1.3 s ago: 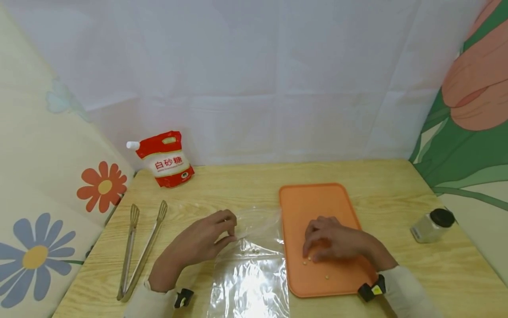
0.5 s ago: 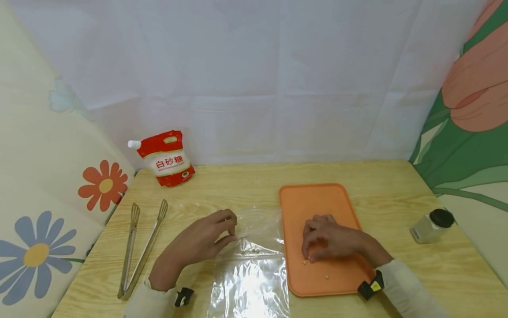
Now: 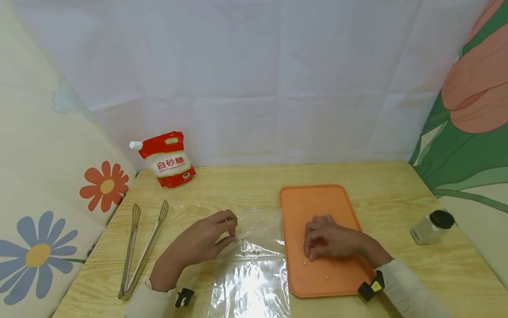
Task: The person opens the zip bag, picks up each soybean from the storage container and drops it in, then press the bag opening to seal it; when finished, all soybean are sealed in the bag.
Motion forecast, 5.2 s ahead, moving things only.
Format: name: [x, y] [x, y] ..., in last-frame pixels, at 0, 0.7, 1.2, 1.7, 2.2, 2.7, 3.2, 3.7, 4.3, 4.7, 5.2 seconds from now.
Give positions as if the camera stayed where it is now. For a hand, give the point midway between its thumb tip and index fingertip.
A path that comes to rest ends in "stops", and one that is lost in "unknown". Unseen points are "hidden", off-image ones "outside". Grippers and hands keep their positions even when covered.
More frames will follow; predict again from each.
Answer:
small yellow soybean: [309, 258] [308, 221] [293, 204] [271, 209] hidden hidden hidden hidden hidden hidden hidden
small yellow soybean: [305, 263] [305, 263] [305, 263] [305, 263] [305, 263] [305, 263] [305, 263] [306, 264] [303, 261] [301, 242] [291, 219]
right hand: [291, 254] [291, 221] [277, 204] [256, 208] [256, 205] [283, 244] [288, 260] [287, 262] [286, 258] [284, 238] [275, 217]

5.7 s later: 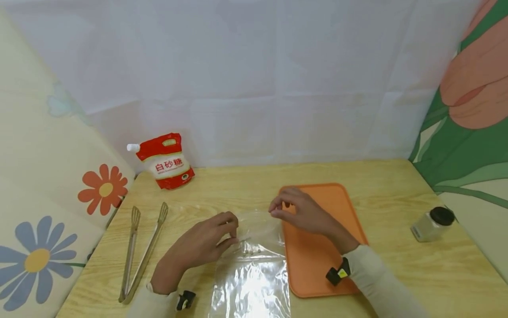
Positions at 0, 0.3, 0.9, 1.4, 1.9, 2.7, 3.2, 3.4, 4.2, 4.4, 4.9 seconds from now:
small yellow soybean: [328, 277] [328, 277] [328, 277] [328, 277] [327, 277] [315, 265] [312, 259] [314, 242] [309, 212] [293, 209] [276, 206]
right hand: [255, 213] [253, 208] [294, 242] [307, 270] [308, 275] [298, 263] [295, 256] [297, 240] [293, 212] [278, 210] [260, 206]

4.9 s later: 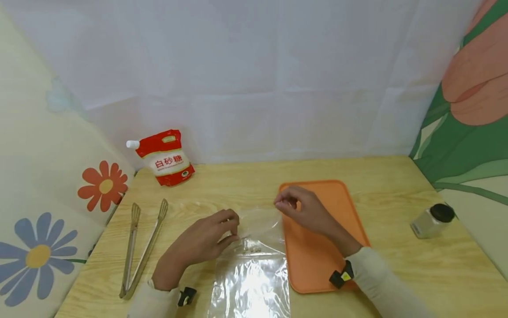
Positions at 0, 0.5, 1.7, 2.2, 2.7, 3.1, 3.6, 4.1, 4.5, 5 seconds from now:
left hand: [222, 237] [221, 237] [218, 229] [216, 222] [213, 210] [210, 209] [209, 213] [213, 213] stops
right hand: [259, 204] [256, 200] [260, 210] [260, 210] [259, 209] [260, 209] [263, 212] [240, 212] [215, 214] [215, 212]

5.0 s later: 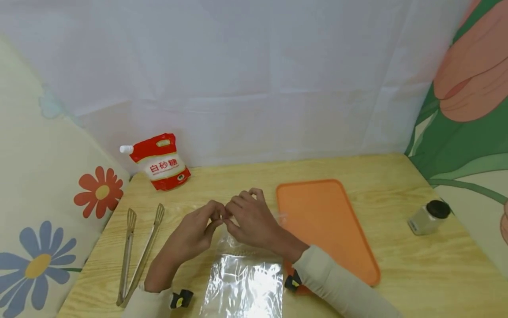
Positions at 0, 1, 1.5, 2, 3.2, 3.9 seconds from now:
right hand: [211, 215] [224, 217] [221, 219] [218, 218] [237, 217] [254, 214]

